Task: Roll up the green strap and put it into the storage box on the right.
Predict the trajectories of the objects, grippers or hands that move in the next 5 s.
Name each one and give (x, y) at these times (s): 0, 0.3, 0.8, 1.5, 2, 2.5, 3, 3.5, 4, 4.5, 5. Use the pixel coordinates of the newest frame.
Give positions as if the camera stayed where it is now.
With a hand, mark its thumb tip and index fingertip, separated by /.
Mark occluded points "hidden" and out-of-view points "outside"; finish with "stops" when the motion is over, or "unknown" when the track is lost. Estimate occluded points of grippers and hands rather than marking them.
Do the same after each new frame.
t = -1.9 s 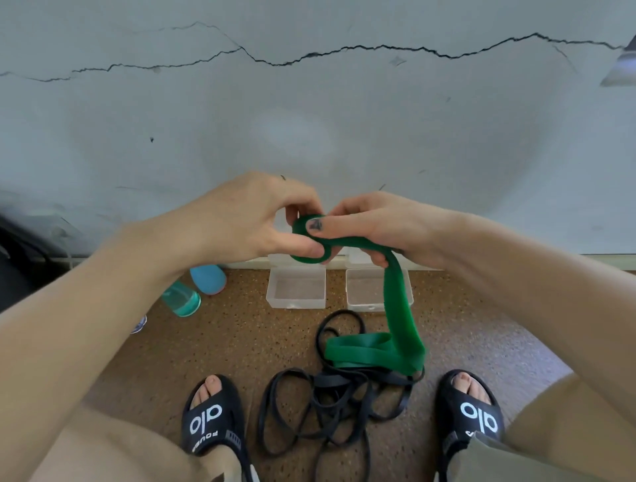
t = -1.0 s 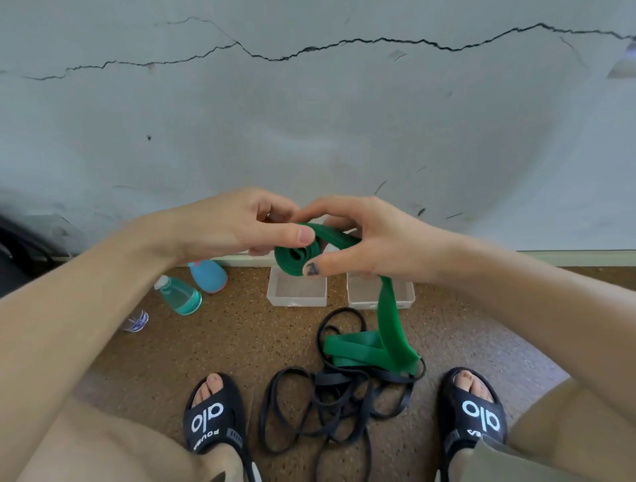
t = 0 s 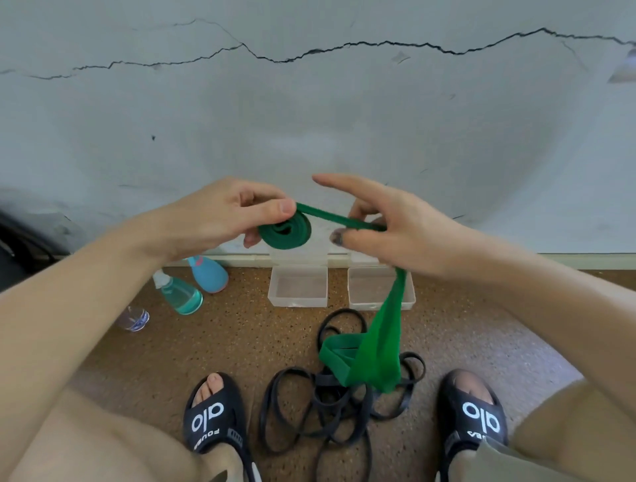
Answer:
green strap: (286, 231) (319, 209) (291, 237) (297, 249) (318, 224) (296, 240) (314, 217) (297, 270) (312, 240) (307, 233) (303, 249)
left hand: (297, 200)/(305, 223) (312, 193)/(330, 212) (305, 209)/(310, 230) (314, 220)/(319, 228) (314, 210)/(323, 221) (315, 212)/(314, 231) (310, 198)/(325, 213) (324, 238)/(322, 251) (316, 222)/(330, 229) (311, 203)/(322, 227) (330, 224)/(344, 221)
right hand: (327, 237)/(309, 172) (314, 223)/(314, 176) (325, 231)/(320, 158) (316, 254)/(304, 183) (315, 237)/(312, 192) (338, 242)/(320, 178) (319, 232)/(323, 184) (325, 266)/(306, 210) (317, 248)/(307, 207) (342, 222)/(329, 174) (316, 258)/(297, 214)

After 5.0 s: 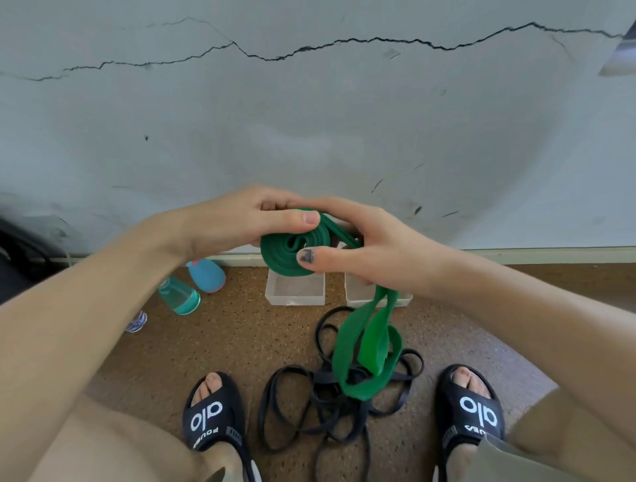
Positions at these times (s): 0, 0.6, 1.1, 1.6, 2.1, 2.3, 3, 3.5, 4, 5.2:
green strap: (294, 245) (315, 220) (297, 255) (310, 235) (290, 249) (288, 219) (286, 245) (299, 265) (303, 230) (293, 241)
left hand: (321, 221)/(335, 217) (313, 196)/(324, 218) (315, 216)/(316, 233) (306, 203)/(314, 223) (314, 217)/(312, 234) (293, 187)/(301, 208) (295, 199)/(300, 230) (322, 224)/(330, 235) (281, 198)/(306, 216) (304, 202)/(317, 224)
right hand: (307, 255)/(288, 211) (309, 236)/(314, 184) (315, 273)/(301, 188) (314, 237)/(311, 199) (331, 267)/(311, 197) (326, 245)/(315, 181) (329, 233)/(313, 192) (318, 264)/(297, 221) (314, 247)/(316, 198) (323, 237)/(310, 208)

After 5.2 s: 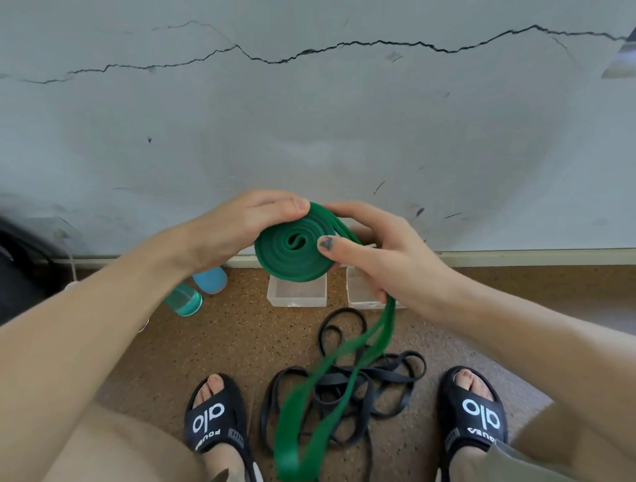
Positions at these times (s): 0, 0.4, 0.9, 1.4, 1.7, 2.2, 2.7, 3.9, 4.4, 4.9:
green strap: (296, 244) (270, 261) (301, 266) (300, 253) (306, 277) (302, 259) (291, 262) (314, 258) (298, 253) (321, 297)
left hand: (307, 204)/(320, 226) (293, 225)/(301, 244) (304, 227)/(324, 236) (296, 210)/(315, 233) (325, 244)/(324, 257) (303, 217)/(302, 247) (302, 227)/(314, 239) (305, 222)/(320, 234) (299, 212)/(317, 231) (330, 247)/(341, 264)
right hand: (327, 239)/(314, 210) (338, 258)/(316, 215) (318, 263)/(308, 228) (318, 266)/(309, 205) (323, 278)/(299, 239) (324, 266)/(310, 221) (336, 271)/(315, 214) (321, 270)/(312, 218) (336, 258)/(321, 201) (333, 277)/(312, 255)

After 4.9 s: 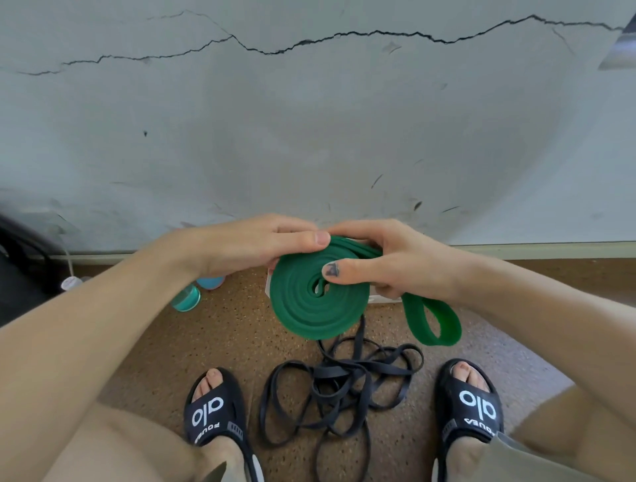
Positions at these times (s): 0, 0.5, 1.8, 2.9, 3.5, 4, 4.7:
green strap: (319, 288) (309, 272) (339, 229) (380, 273) (374, 271) stops
left hand: (328, 238)/(339, 255) (318, 226)/(324, 244) (345, 183)/(358, 205) (387, 278)/(367, 265) (376, 289)/(366, 266) (373, 284)/(365, 268) (370, 282)/(365, 268)
right hand: (331, 268)/(310, 246) (335, 255)/(315, 201) (369, 176)/(367, 195) (390, 269)/(393, 267) (386, 269)/(390, 268) (386, 274)/(388, 276) (379, 283)/(388, 266)

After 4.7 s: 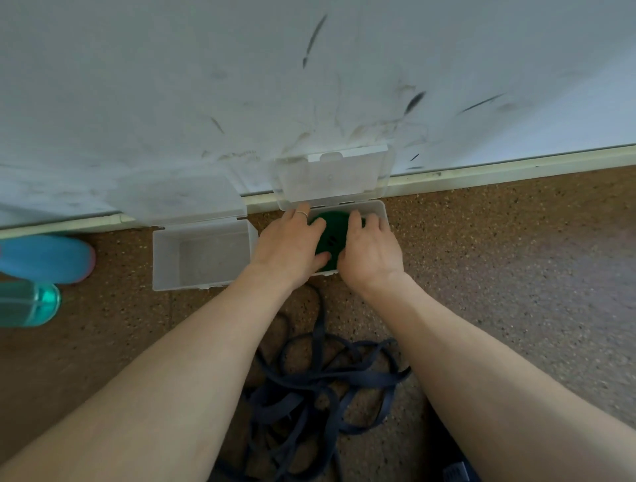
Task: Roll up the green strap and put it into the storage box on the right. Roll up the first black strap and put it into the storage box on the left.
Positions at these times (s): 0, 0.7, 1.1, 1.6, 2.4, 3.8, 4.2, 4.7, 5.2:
green strap: (333, 237) (334, 253) stops
black strap: (303, 391) (297, 379) (284, 382) hidden hidden hidden hidden hidden hidden
left hand: (330, 252)/(319, 225) (249, 380)/(269, 352) (249, 348)/(234, 302) unknown
right hand: (345, 250)/(358, 217) (310, 332)/(316, 325) (273, 330)/(284, 335) unknown

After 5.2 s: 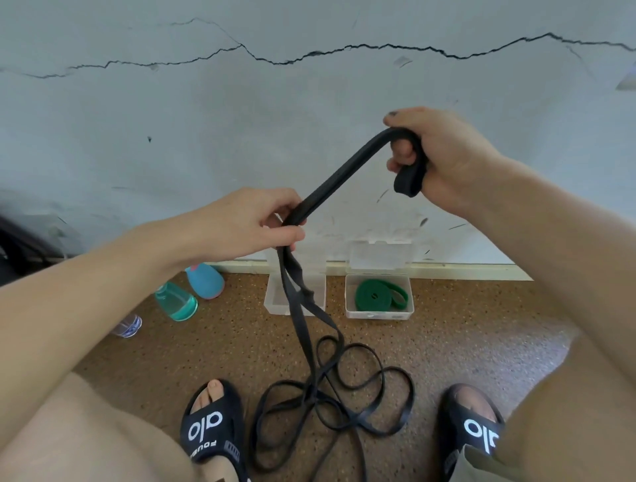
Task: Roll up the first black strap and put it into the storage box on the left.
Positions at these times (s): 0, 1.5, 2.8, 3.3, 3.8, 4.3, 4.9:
black strap: (288, 258) (288, 222) (282, 220) (274, 220) (294, 207) (309, 205) (288, 236)
left hand: (303, 229)/(304, 226) (298, 238)/(302, 230) (292, 235)/(294, 234) (296, 229)/(298, 227) (282, 240)/(284, 236) (269, 240)/(270, 238) (295, 252)/(294, 241)
right hand: (388, 123)/(389, 128) (369, 160)/(368, 165) (358, 185)/(346, 214) (282, 204)/(292, 235) (318, 171)/(342, 183) (366, 184)/(369, 207) (285, 220)/(305, 244)

